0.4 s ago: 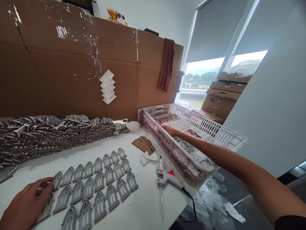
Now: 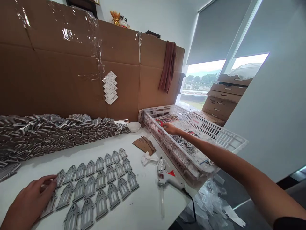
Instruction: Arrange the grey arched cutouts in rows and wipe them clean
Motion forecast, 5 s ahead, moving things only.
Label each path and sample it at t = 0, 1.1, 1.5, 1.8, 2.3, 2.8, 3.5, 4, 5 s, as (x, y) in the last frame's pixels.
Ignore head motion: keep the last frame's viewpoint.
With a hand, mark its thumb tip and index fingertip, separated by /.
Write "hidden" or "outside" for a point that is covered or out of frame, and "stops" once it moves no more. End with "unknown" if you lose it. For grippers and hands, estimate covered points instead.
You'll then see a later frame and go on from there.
bunch of grey arched cutouts: (164, 126) hidden hidden outside outside outside outside outside outside
grey arched window cutout: hidden hidden hidden hidden (48, 225) (54, 226) (62, 228) stops
left hand: (55, 180)/(56, 179) outside unknown
right hand: (162, 128)/(161, 129) outside outside outside (47, 220)/(28, 224) outside outside outside outside

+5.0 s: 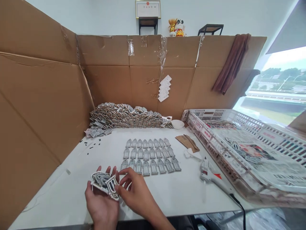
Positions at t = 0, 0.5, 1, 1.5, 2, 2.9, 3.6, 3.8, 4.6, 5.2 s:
bunch of grey arched cutouts: (104, 183) (111, 183) (141, 189) (160, 193) (163, 191) (135, 183) (135, 184) (136, 184) (138, 183) (157, 186)
grey arched window cutout: (113, 187) (178, 179) (182, 178) (183, 172) stops
grey arched window cutout: hidden hidden hidden hidden (173, 186) (169, 184) (173, 178) (174, 178) (177, 177) (177, 177)
left hand: (94, 181)/(100, 168) (105, 184)/(108, 172) (134, 185)/(137, 176) (153, 187)/(157, 178) (155, 185)/(159, 180) (129, 182)/(133, 174) (129, 182)/(133, 174) (131, 181)/(134, 174) (133, 180)/(136, 173) (164, 181)/(160, 188)
right hand: (116, 190)/(117, 176) (185, 188)/(181, 183) (195, 194)/(180, 176) (178, 202)/(173, 187) (183, 189)/(182, 191) (178, 191)/(170, 187) (179, 192)/(173, 187) (182, 192)/(175, 187) (191, 188)/(180, 167) (180, 193)/(174, 171)

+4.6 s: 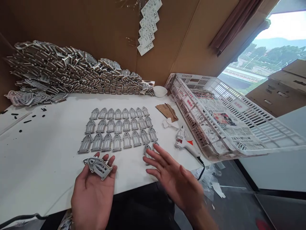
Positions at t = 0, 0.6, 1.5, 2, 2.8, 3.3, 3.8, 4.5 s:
bunch of grey arched cutouts: (99, 167) (123, 169) (118, 172) (114, 168) (115, 164) (117, 158) (124, 167) (124, 168)
grey arched window cutout: hidden (130, 173) (144, 161) (138, 159) (140, 156) stops
left hand: (90, 166)/(97, 156) (132, 164)/(128, 168) (133, 165)/(124, 168) (125, 161)/(120, 163) (115, 159)/(121, 156) (115, 160)/(119, 149) (131, 165)/(123, 157) (126, 183)/(120, 168)
right hand: (163, 167)/(153, 145) (150, 173)/(146, 151) (149, 158)/(148, 147) (141, 156)/(140, 144) (144, 152)/(142, 144) (146, 152)/(145, 146) (149, 150)/(149, 145) (153, 148)/(153, 144)

